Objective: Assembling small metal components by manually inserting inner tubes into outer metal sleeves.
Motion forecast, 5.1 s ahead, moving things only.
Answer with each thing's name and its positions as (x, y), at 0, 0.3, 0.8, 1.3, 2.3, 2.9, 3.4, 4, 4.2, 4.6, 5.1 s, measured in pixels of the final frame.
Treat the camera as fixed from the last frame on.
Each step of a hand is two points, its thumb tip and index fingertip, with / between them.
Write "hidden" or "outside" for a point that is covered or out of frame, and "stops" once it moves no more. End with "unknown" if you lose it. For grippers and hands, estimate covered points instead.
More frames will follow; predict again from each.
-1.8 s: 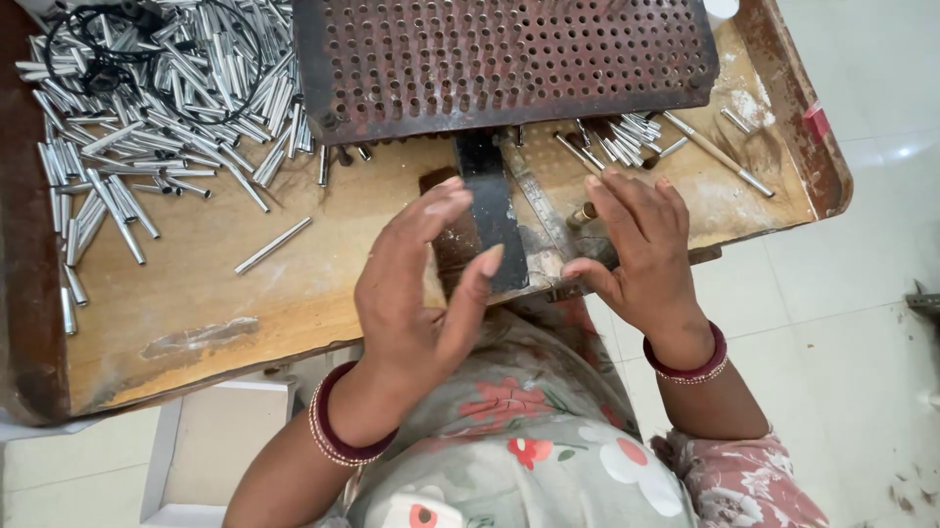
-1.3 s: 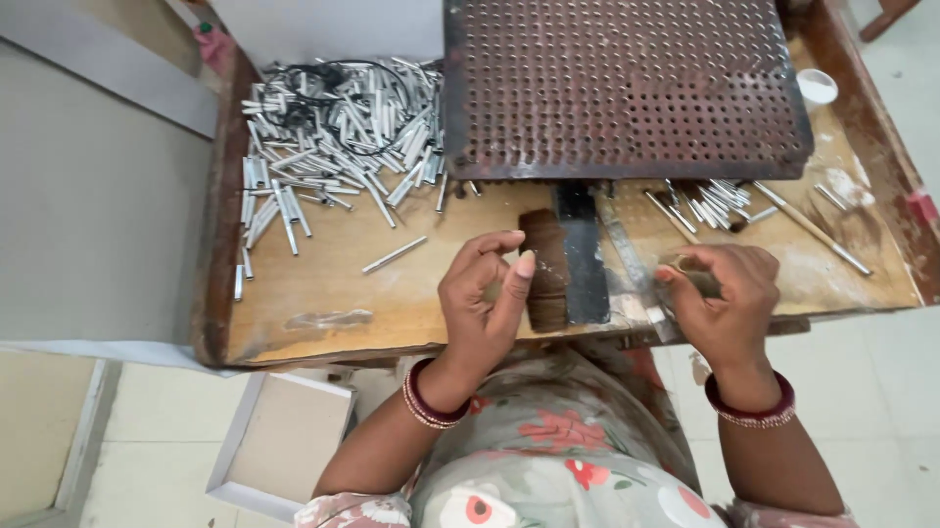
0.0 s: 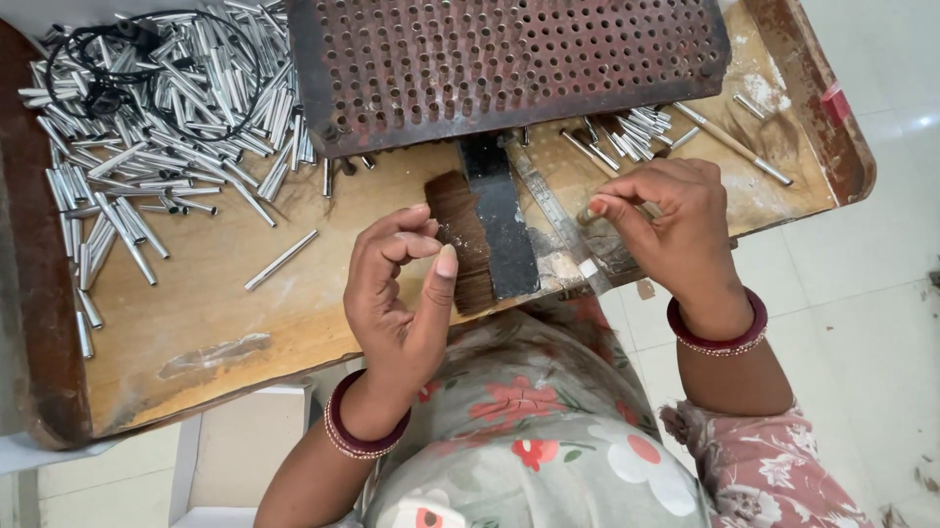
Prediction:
wooden stick with thin metal tip: (595, 160) (595, 160) (595, 160) (595, 160) (595, 160) (595, 160) (595, 160) (595, 160) (595, 160) (595, 160) (560, 315)
small silver metal sleeve: hidden hidden hidden hidden (531, 297) (556, 323) (552, 335) (544, 332) (550, 333) (491, 303) (446, 270)
small tuft of brown bristles: hidden (614, 216) (598, 286) (572, 301) (562, 291) (573, 323) hidden hidden hidden hidden hidden
left hand: (447, 254)/(430, 247) (506, 268)/(491, 246) (585, 290)/(580, 290) (550, 305)/(551, 313) (504, 307)/(511, 280) (524, 327)/(535, 310) (514, 341)/(533, 320) (535, 336)/(523, 319) (532, 338)/(534, 320) (500, 319)/(493, 299) (443, 281)/(445, 268)
right hand: (592, 202)/(607, 200) (622, 211)/(626, 210) (629, 290)/(613, 280) (574, 306)/(587, 298) (589, 301)/(589, 283) (590, 319)/(588, 308) (549, 349)/(568, 317) (572, 434)/(563, 294) (566, 407)/(562, 306) (633, 213)/(653, 190) (590, 310)/(606, 302)

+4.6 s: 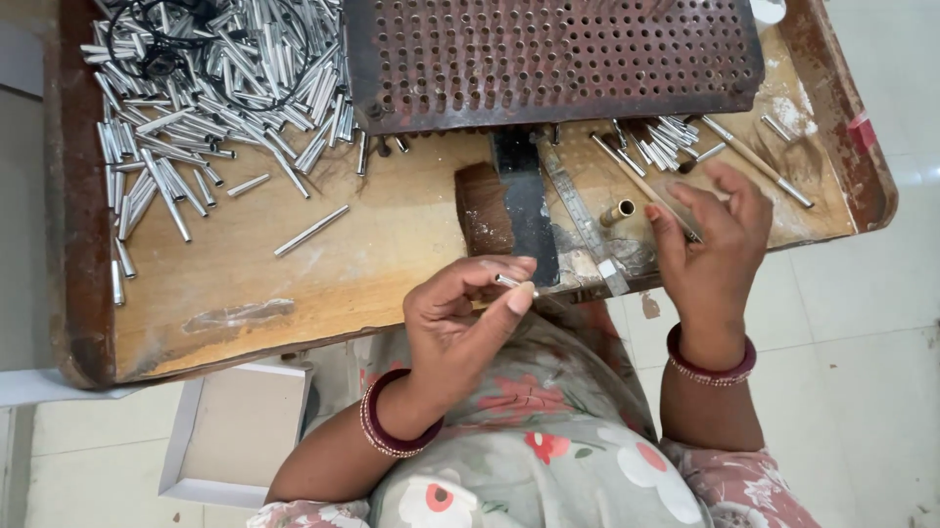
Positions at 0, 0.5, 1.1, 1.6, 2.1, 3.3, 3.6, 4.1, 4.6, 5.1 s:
wooden stick with thin metal tip: (645, 188) (587, 296) (656, 200) (647, 205) stops
small silver metal sleeve: (514, 285) (470, 251) (526, 281) (565, 325) (560, 333) (629, 301) (626, 306) (638, 293) hidden hidden
small tuft of brown bristles: hidden hidden (499, 271) hidden hidden (621, 280) (614, 288) (624, 277) hidden hidden
left hand: (522, 300)/(516, 281) (468, 262)/(469, 249) (515, 285)/(520, 274) (542, 318)/(545, 306) (530, 305)/(535, 309) (594, 349)/(585, 312) (592, 367)/(566, 350) (604, 376)/(581, 346) (490, 300)/(463, 216) (432, 280)/(364, 236)
right hand: (654, 207)/(676, 185) (608, 299)/(624, 291) (675, 213)/(673, 202) (568, 340)/(576, 314) (565, 349)/(575, 329) (631, 314)/(646, 303) (638, 318)/(635, 305) (653, 306)/(652, 294) (539, 296)/(546, 274) (490, 286)/(493, 270)

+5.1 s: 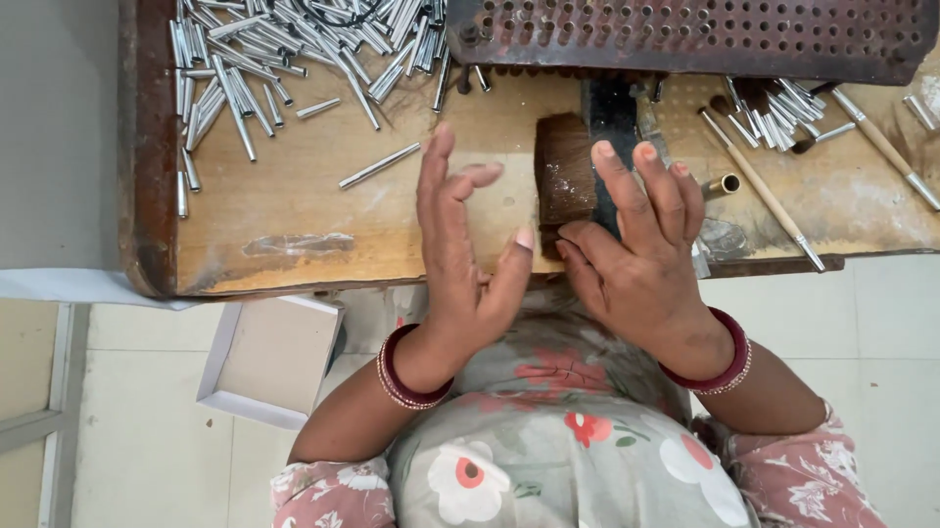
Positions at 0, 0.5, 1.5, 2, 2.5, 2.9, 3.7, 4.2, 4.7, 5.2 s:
small tuft of brown bristles: (552, 241) (561, 245) (734, 231) (718, 189) (724, 172) hidden hidden hidden (715, 248) (669, 258)
left hand: (518, 227)/(458, 166) (558, 255)/(551, 236) (625, 260)/(611, 275) (649, 249)/(638, 175) (547, 186)/(513, 143) (535, 184)/(517, 181) (533, 186)/(519, 176) (568, 204)/(555, 188) (689, 248)/(687, 213) (667, 269)/(660, 273)
right hand: (565, 246)/(571, 230) (575, 239)/(586, 236) (752, 233)/(741, 232) (728, 186)/(738, 182) (706, 196)/(778, 140) (681, 202)/(712, 192) (679, 188)/(713, 181) (720, 174)/(738, 174) (769, 257)/(752, 249) (678, 287)/(682, 263)

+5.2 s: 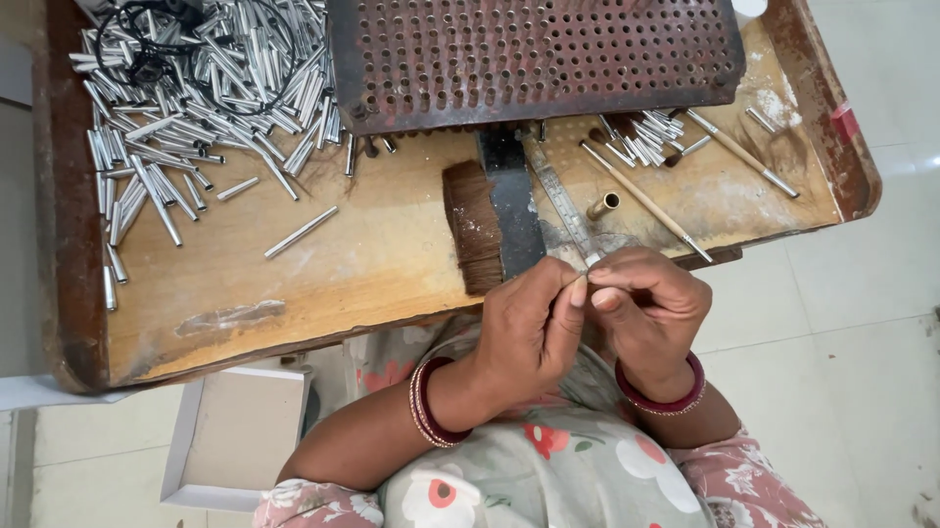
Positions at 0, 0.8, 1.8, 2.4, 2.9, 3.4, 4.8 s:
small silver metal sleeve: (238, 189) (238, 189) hidden hidden hidden hidden (560, 302)
small tuft of brown bristles: (587, 274) (560, 283) (626, 258) (630, 269) (631, 263) (605, 273) hidden
left hand: (584, 286)/(579, 290) (538, 285)/(542, 291) (257, 154)/(226, 133) (243, 147)/(202, 121) (226, 147)/(180, 130) (375, 223)/(404, 162) (548, 304)/(545, 293)
right hand: (601, 299)/(605, 276) (560, 285)/(572, 277) (626, 262)/(630, 252) (625, 267)/(631, 255) (632, 266)/(636, 254) (611, 274)/(613, 258) (587, 366)/(595, 279)

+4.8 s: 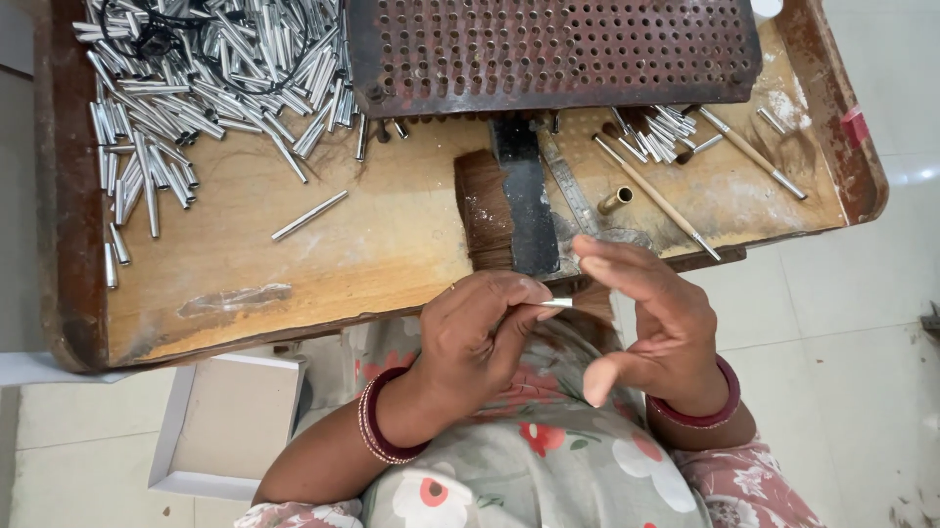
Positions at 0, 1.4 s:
wooden stick with thin metal tip: (656, 197) (629, 278)
small silver metal sleeve: (554, 302) (473, 253)
left hand: (542, 304)/(538, 292) (478, 261)/(481, 251)
right hand: (581, 367)/(589, 279) (626, 275)/(644, 265)

